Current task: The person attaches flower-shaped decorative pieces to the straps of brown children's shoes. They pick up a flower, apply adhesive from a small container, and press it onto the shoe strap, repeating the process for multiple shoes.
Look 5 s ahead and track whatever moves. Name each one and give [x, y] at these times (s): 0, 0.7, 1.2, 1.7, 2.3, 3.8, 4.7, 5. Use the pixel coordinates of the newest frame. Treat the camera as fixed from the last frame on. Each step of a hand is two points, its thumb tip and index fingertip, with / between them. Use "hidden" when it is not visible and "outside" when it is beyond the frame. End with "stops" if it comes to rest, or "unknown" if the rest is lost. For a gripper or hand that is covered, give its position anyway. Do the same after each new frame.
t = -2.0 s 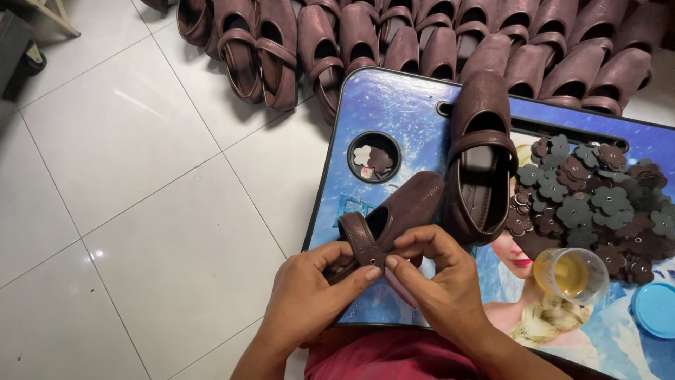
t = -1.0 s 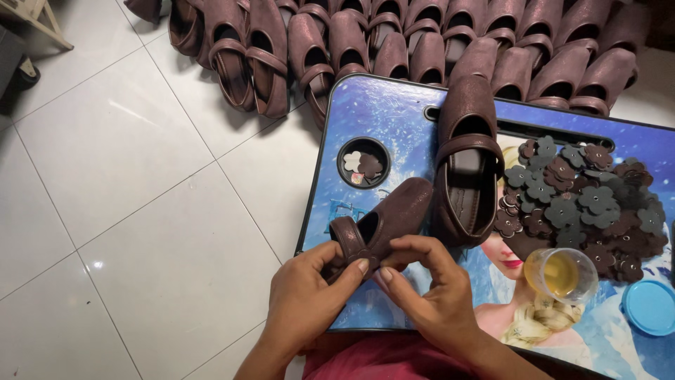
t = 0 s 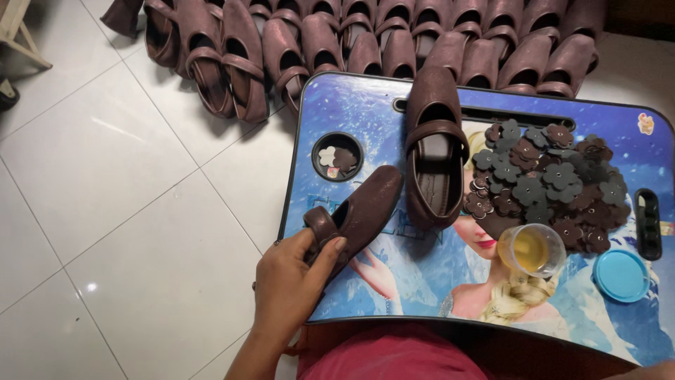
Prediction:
brown strap shoe: [346, 224] [316, 229] [365, 231] stops
brown flower decoration: hidden hidden hidden [514, 276] [494, 274] [507, 288] [500, 290] [501, 288]
left hand: [340, 242]/[323, 244] [319, 240]/[310, 209] [441, 275]/[404, 218] [511, 277]/[504, 270] [490, 274]/[486, 267] [492, 287]/[491, 262] [486, 287]/[484, 259] [488, 286]/[486, 256]
right hand: [565, 313]/[668, 306] [533, 210]/[565, 160] [562, 204]/[598, 156] [585, 267]/[594, 240] [531, 289]/[558, 260] [557, 329]/[553, 304] [551, 298]/[556, 273] [526, 287]/[536, 265]

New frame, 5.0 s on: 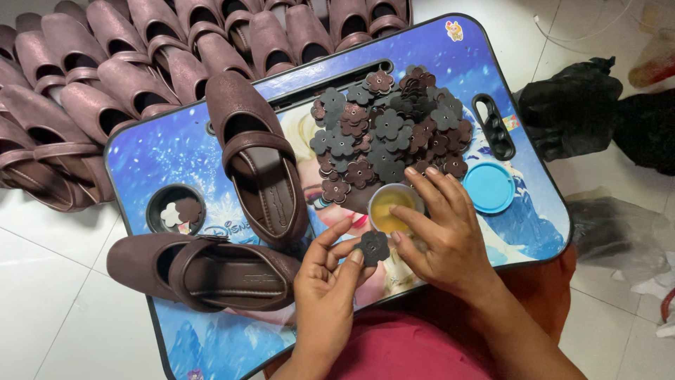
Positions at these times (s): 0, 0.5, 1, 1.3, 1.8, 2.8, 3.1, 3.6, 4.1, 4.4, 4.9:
brown strap shoe: [204, 271] [204, 271] [204, 271] [204, 271] [204, 271] [204, 271] [204, 271] [210, 310] [217, 315] [207, 321] [217, 318]
brown flower decoration: [372, 248] [374, 247] [379, 251] [385, 256] [382, 262] [369, 284] [323, 266] [259, 311] [265, 318] [271, 314] [258, 329]
left hand: [357, 254]/[350, 222] [359, 254]/[350, 222] [361, 255]/[355, 223] [364, 261]/[357, 225] [360, 261]/[355, 227] [338, 315]/[349, 286] [213, 312]/[147, 288] [242, 343]/[205, 334] [256, 360]/[220, 330] [263, 364]/[227, 334] [259, 351]/[233, 338]
right hand: [395, 234]/[395, 208] [411, 260]/[411, 230] [436, 287]/[431, 259] [405, 282]/[383, 262] [413, 284]/[387, 267] [391, 279]/[411, 239] [341, 262]/[339, 213] [280, 303]/[265, 258] [284, 310]/[273, 271] [290, 310]/[287, 273] [285, 322]/[279, 290]

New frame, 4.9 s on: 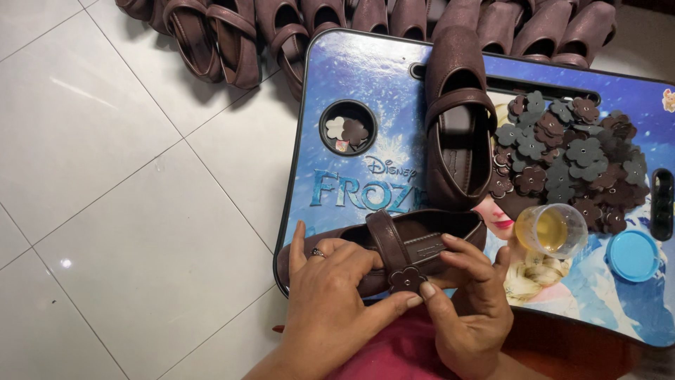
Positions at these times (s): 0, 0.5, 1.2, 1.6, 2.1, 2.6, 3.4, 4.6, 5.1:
brown strap shoe: [382, 251] [382, 251] [383, 250] [385, 261] [386, 273] [387, 274] [381, 279] [379, 248] [375, 254]
brown flower decoration: hidden hidden hidden [385, 225] [386, 237] [388, 240] [386, 244] [374, 219] [377, 220]
brown flower decoration: hidden hidden hidden hidden hidden hidden hidden [626, 227] [532, 279]
left hand: [415, 303]/[377, 277] [404, 287]/[377, 277] [402, 282]/[374, 280] [398, 307]/[382, 298] [395, 316]/[386, 303] [395, 331]/[379, 300] [391, 330]/[373, 307] [433, 316]/[434, 303] [511, 284]/[514, 278]
right hand: [428, 287]/[447, 256] [426, 285]/[442, 255] [430, 284]/[451, 240] [410, 315]/[418, 239] [407, 314]/[429, 261] [393, 319]/[420, 267] [394, 318]/[392, 276] [611, 232]/outside [532, 302]/[619, 279]

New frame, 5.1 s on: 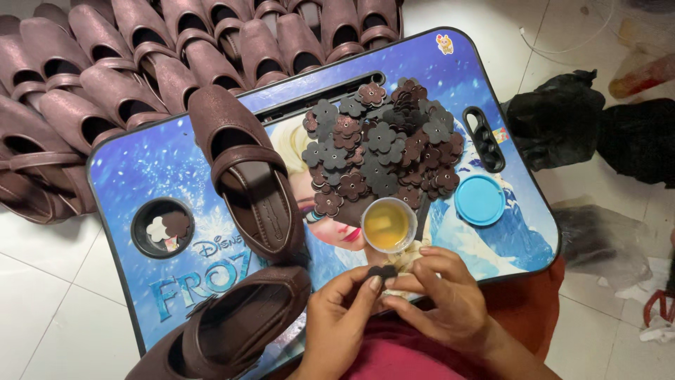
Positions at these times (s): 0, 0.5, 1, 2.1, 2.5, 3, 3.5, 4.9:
brown strap shoe: [219, 331] [219, 331] [219, 331] [219, 331] [219, 331] [219, 331] [219, 331] [196, 332]
brown flower decoration: [200, 304] [200, 304] [200, 304] [200, 304] [200, 304] [200, 304] [200, 304] [181, 297]
brown flower decoration: [382, 274] [376, 274] [386, 295] [389, 296] [389, 303] [389, 306] [387, 340] [205, 357]
left hand: [378, 282]/[383, 270] [372, 283]/[375, 269] [381, 304]/[379, 285] [372, 303]/[370, 267] [372, 306]/[369, 269] [372, 307]/[369, 271] [370, 329]/[379, 294] [198, 348]/[181, 287]
right hand: [389, 298]/[415, 257] [378, 260]/[386, 220] [398, 290]/[407, 245] [415, 316]/[395, 301] [417, 311]/[399, 293] [413, 316]/[396, 298] [410, 325]/[435, 308] [247, 330]/[238, 284]

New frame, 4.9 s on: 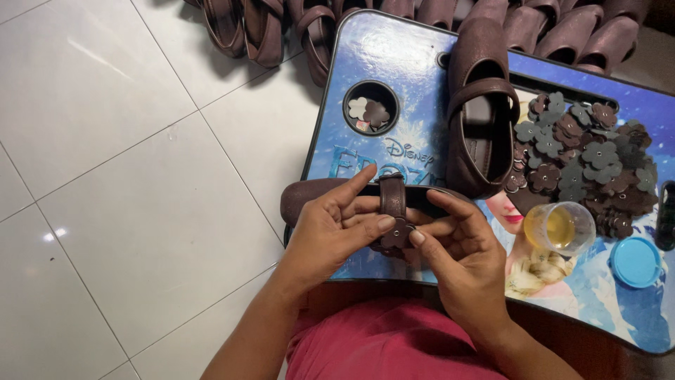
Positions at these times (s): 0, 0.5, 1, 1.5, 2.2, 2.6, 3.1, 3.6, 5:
brown strap shoe: [380, 211] [384, 215] [384, 211] [386, 211] [389, 209] [384, 214] [340, 224] [382, 224] [382, 224]
brown flower decoration: [391, 175] [393, 178] [393, 176] [394, 174] [397, 181] [395, 182] [344, 195] [406, 191] [406, 191]
brown flower decoration: hidden hidden hidden hidden hidden hidden hidden [672, 213] [514, 280]
left hand: [384, 223]/[372, 170] [384, 228]/[375, 170] [382, 226]/[375, 169] [381, 226]/[375, 169] [390, 239]/[376, 171] [368, 246]/[360, 184] [322, 239]/[311, 185] [500, 336]/[505, 320] [511, 287]/[515, 263]
right hand: [418, 238]/[431, 197] [412, 236]/[428, 198] [410, 238]/[426, 198] [408, 236]/[425, 195] [463, 261]/[482, 220] [630, 259]/[673, 242] [616, 198]/[672, 161] [636, 213]/outside [558, 257]/[568, 236]

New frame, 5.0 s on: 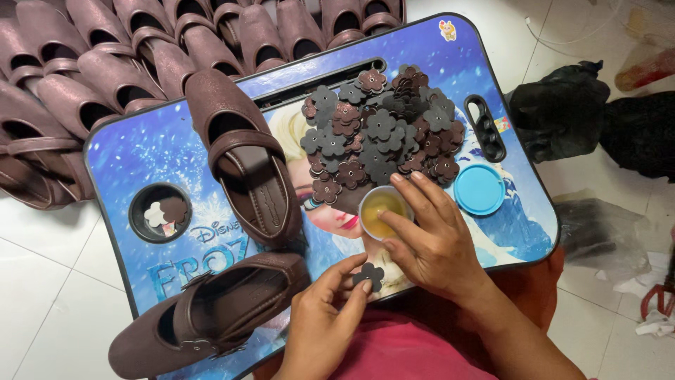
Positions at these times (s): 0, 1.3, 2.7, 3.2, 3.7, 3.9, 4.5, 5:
brown flower decoration: [368, 278] [370, 271] [357, 266] [358, 266] [359, 265] [361, 265] [368, 271] [370, 277]
left hand: [366, 287]/[363, 258] [357, 277]/[342, 230] [343, 273]/[331, 233] [344, 273]/[332, 232] [346, 272]/[334, 229] [346, 272]/[334, 230] [349, 274]/[339, 230] [354, 280]/[343, 236]
right hand: [383, 238]/[383, 212] [397, 281]/[376, 262] [392, 250]/[397, 232] [387, 248]/[401, 233] [386, 261]/[410, 238] [406, 292]/[432, 266] [395, 296]/[369, 278] [395, 291]/[370, 273]

